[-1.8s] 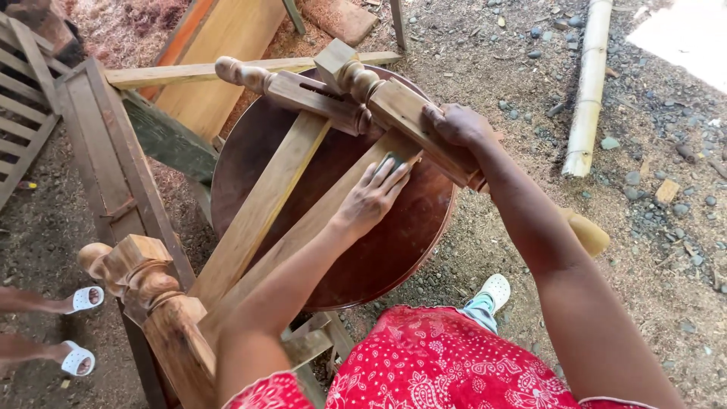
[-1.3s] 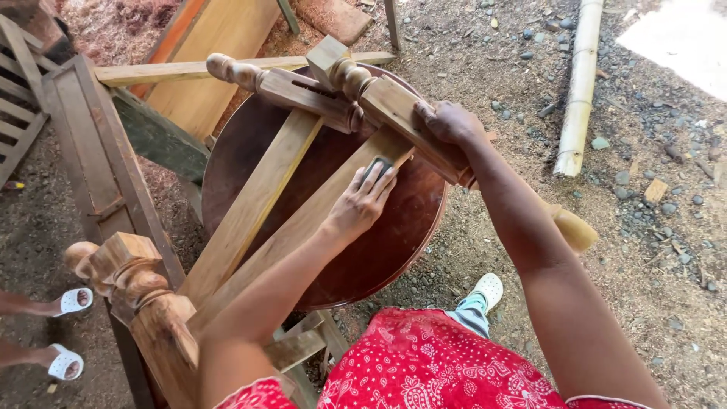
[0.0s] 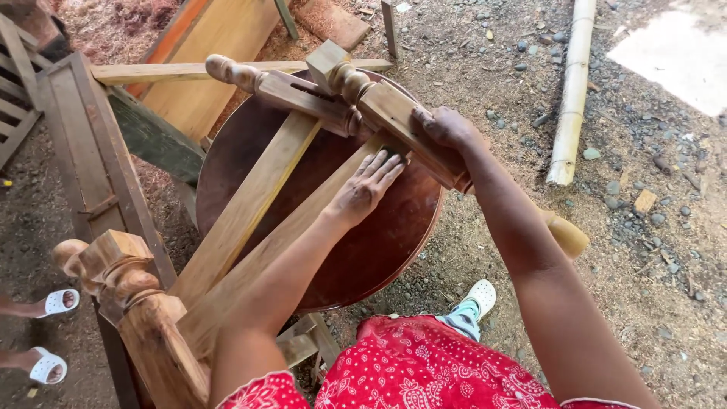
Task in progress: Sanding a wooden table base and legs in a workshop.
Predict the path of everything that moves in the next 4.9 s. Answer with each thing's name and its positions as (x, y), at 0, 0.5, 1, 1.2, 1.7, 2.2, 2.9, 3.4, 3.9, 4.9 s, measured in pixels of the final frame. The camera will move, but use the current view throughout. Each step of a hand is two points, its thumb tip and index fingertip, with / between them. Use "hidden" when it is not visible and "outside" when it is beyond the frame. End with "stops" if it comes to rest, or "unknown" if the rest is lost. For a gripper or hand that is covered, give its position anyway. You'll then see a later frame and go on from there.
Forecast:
left hand: (382, 185)/(400, 162) (383, 186)/(399, 164) (384, 170)/(403, 153) (379, 172)/(397, 158) (378, 159)/(391, 141) (374, 152)/(386, 137) (378, 148)/(389, 133) (388, 162)/(400, 145) (388, 168)/(401, 152) (359, 195)/(361, 173)
right hand: (415, 110)/(427, 129) (415, 109)/(426, 128) (414, 109)/(426, 129) (415, 108)/(427, 129) (418, 109)/(425, 131) (419, 106)/(428, 132) (418, 105)/(430, 130) (417, 103)/(430, 127) (423, 112)/(431, 129) (379, 165)/(380, 135)

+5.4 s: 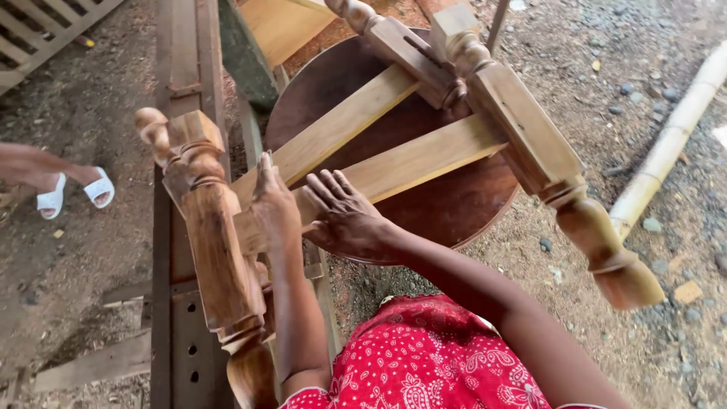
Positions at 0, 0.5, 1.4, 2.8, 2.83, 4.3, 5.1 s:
small dark sanding sponge: (268, 162) (301, 213) (300, 220) (272, 235) (264, 238) (348, 200) (327, 208)
left hand: (276, 172)/(263, 156) (314, 208)/(307, 200) (338, 205)/(314, 206) (294, 225)/(267, 240) (283, 230)/(257, 245) (360, 192)/(330, 208) (343, 198)/(312, 215)
right hand: (316, 227)/(317, 182) (392, 187)/(377, 149) (431, 127)/(434, 122) (434, 120)/(435, 114) stops

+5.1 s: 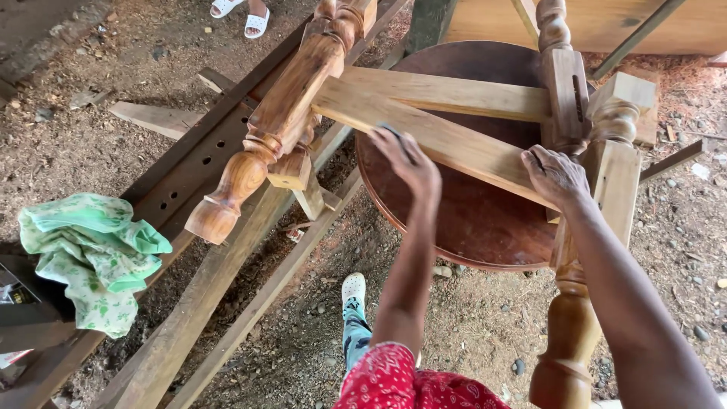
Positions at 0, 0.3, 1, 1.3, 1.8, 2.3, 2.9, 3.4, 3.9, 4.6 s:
small dark sanding sponge: (387, 132) (364, 124) (380, 125) (380, 125) (434, 150) (512, 190) (446, 160) (539, 200) (540, 200) (457, 147)
left hand: (404, 135)/(373, 127) (368, 134)/(346, 112) (367, 139)/(395, 129) (371, 135)/(399, 119) (427, 160)/(455, 146) (502, 197)/(533, 186) (450, 164)/(466, 156) (537, 202)/(545, 194) (537, 197)/(550, 191) (477, 137)/(475, 143)
right hand: (524, 154)/(531, 156) (525, 154)/(532, 152) (490, 176)/(518, 142) (529, 180)/(570, 157) (550, 230)/(610, 224) (550, 245)/(599, 218) (554, 241)/(600, 213) (546, 240)/(590, 208) (544, 239)/(591, 207) (637, 252)/(655, 237)

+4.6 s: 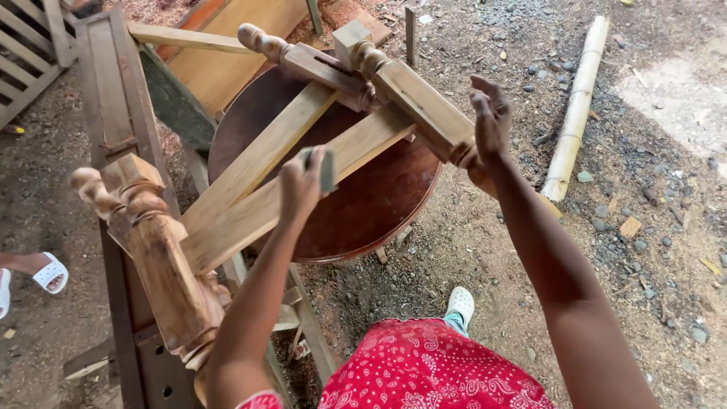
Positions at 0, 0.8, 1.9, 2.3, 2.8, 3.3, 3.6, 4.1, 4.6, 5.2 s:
small dark sanding sponge: (321, 169) (444, 124) (401, 91) (444, 123) hidden hidden hidden hidden hidden hidden
left hand: (323, 150)/(327, 154) (319, 132)/(315, 138) (236, 199)/(235, 225) (231, 194)/(232, 218) (232, 201)/(234, 226) (228, 206)/(234, 228) (224, 206)/(240, 233) (224, 202)/(237, 230) (224, 207)/(239, 234) (229, 203)/(233, 228)
right hand: (473, 95)/(468, 79) (449, 132)/(446, 104) (401, 103)/(396, 74) (445, 137)/(435, 111) (374, 86)/(369, 64) (351, 76)/(345, 55) (338, 68)/(329, 54) (425, 113)/(404, 97) (340, 74)/(328, 61) (431, 91)/(413, 78)

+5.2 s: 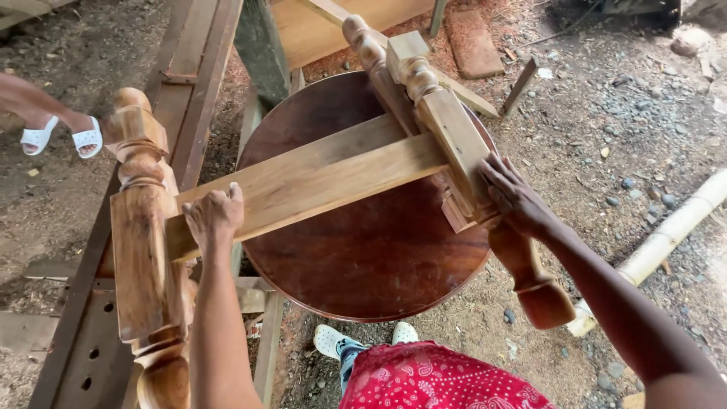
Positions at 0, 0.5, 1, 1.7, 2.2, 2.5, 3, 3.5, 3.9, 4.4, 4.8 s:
small dark sanding sponge: hidden hidden hidden hidden hidden hidden hidden hidden hidden (407, 88) (437, 128)
right hand: (491, 184)/(482, 159) (438, 99)/(432, 80) (500, 178)/(491, 156) (480, 153)/(471, 129) (454, 114)/(449, 92) (436, 95)/(431, 75) (474, 183)/(471, 149) (423, 105)/(425, 77) (479, 210)/(473, 171) (399, 103)/(403, 76) (458, 229)/(462, 184)

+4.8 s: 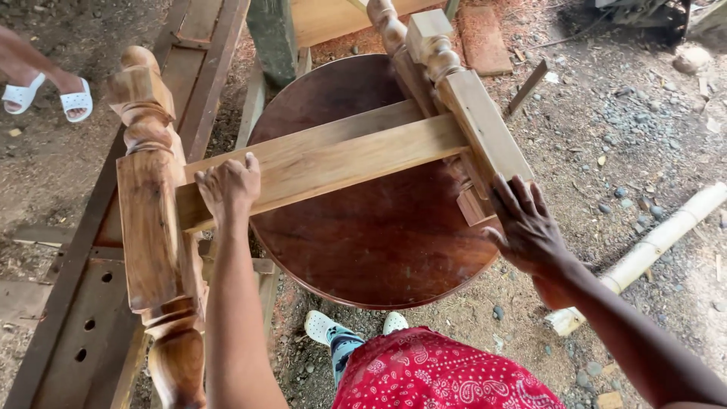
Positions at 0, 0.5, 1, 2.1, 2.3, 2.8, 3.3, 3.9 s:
small dark sanding sponge: (468, 122) (504, 179) (514, 158) (488, 138) (512, 170) (477, 82) (526, 150) (539, 189)
right hand: (482, 225)/(490, 181) (494, 186)/(515, 149) (520, 163)/(517, 141) (487, 154)/(484, 127) (506, 182)/(510, 151) (470, 88)/(474, 68) (526, 157)/(519, 135) (542, 186)/(536, 165)

